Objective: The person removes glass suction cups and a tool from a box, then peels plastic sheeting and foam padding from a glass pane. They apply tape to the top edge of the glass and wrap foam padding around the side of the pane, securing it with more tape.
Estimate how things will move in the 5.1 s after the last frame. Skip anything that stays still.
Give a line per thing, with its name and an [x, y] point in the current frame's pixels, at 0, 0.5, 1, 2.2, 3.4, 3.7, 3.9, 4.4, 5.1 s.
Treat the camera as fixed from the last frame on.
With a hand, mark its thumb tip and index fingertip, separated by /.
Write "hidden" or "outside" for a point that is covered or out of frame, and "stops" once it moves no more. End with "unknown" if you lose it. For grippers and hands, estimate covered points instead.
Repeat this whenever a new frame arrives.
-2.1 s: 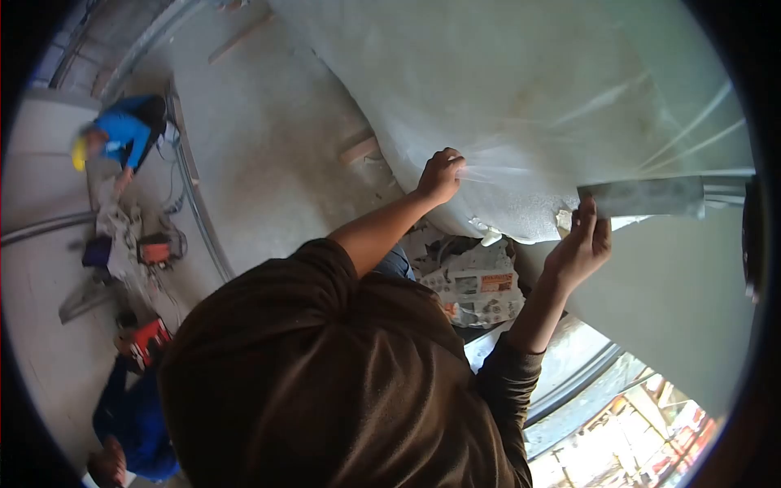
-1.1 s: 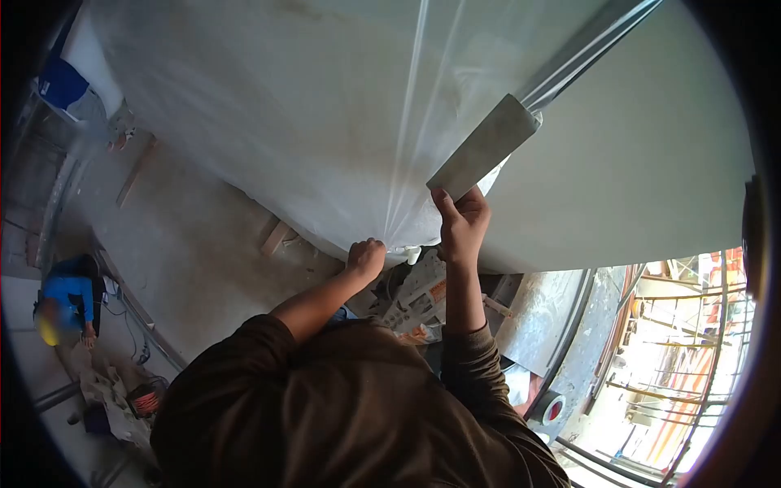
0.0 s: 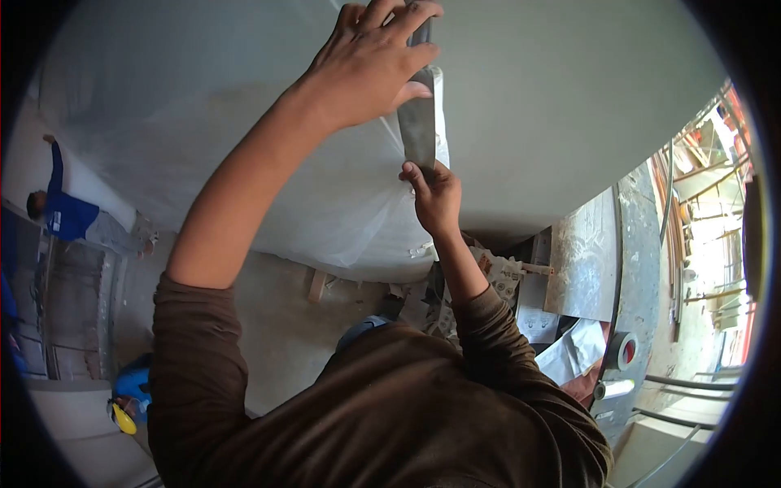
strip of grey duct tape: [417, 120] [433, 127] [425, 120] [434, 123] [421, 119] [443, 128] [457, 144] [415, 101] [413, 147]
translucent plastic sheeting: [207, 140] [257, 89] [270, 72] [299, 43] stops
left hand: [417, 77]/[434, 50] [437, 79]/[439, 76] [434, 79]/[439, 76] [439, 83]/[443, 82] [422, 106]/[434, 92] [432, 106]/[447, 95] [424, 81]/[428, 75] [433, 76]/[423, 74] [416, 184]/[431, 161]
right hand: [405, 163]/[406, 168] [415, 156]/[412, 165] [405, 160]/[403, 172] [429, 169]/[454, 152] [370, 185]/[397, 148] [382, 186]/[428, 140] [362, 128]/[422, 86] [353, 147]/[404, 109] [468, 366]/[477, 366]

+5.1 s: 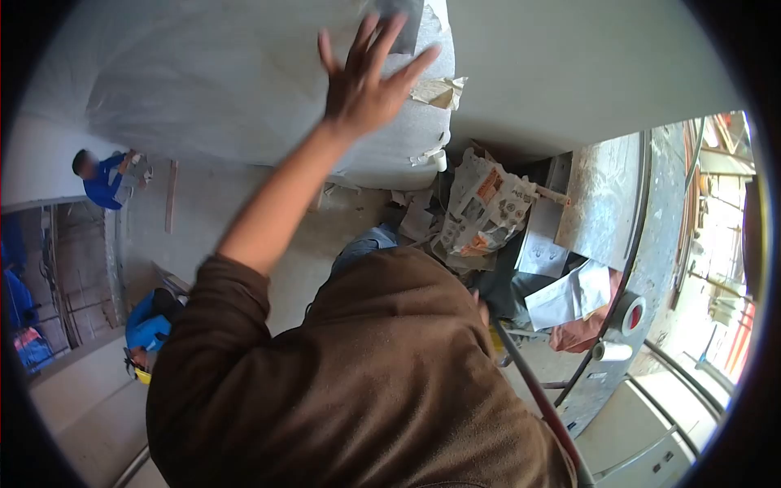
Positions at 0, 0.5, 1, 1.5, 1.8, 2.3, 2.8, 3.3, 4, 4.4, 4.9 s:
white foam padding: [409, 128] [409, 128] [409, 128] [411, 143] [407, 137] [378, 140] [372, 141] [373, 139] [384, 141] [386, 141] [386, 134]
left hand: [410, 80]/[429, 51] [380, 248]/[373, 239] [403, 131]/[397, 103] [406, 183]/[422, 157] [422, 162]/[430, 146] [411, 146]/[410, 135] [410, 145]/[409, 133] [411, 148]/[409, 135] [387, 239]/[378, 219] stops
right hand: [468, 293]/[477, 294] [469, 318]/[462, 322] [438, 214]/[445, 204] [403, 162]/[431, 142] [421, 155]/[415, 137] [400, 142]/[393, 142] [390, 145]/[382, 147] [385, 141]/[381, 147] [403, 128]/[395, 145] [398, 116]/[384, 134] [405, 121]/[391, 132]

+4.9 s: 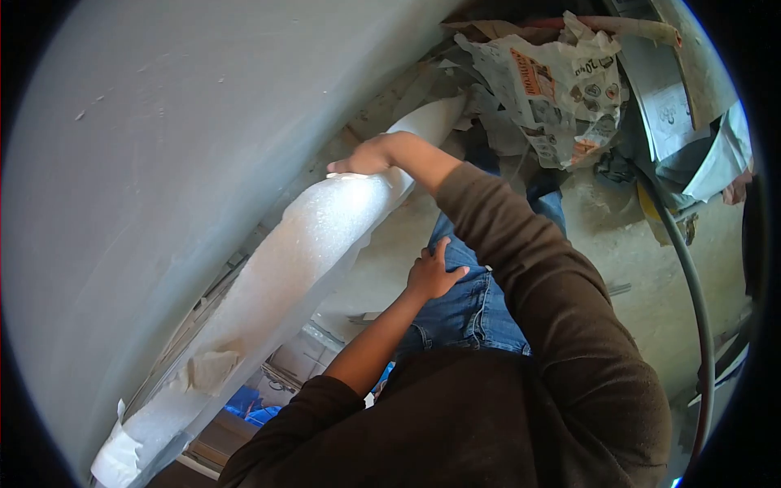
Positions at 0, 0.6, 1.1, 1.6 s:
white foam padding: [327, 220] [336, 222] [322, 244] [322, 244]
left hand: [465, 271]/[443, 238] [461, 272]/[442, 242] [478, 267]/[453, 236] [610, 450]/[645, 434]
right hand: [326, 169]/[341, 172] [330, 160]/[359, 164] unknown

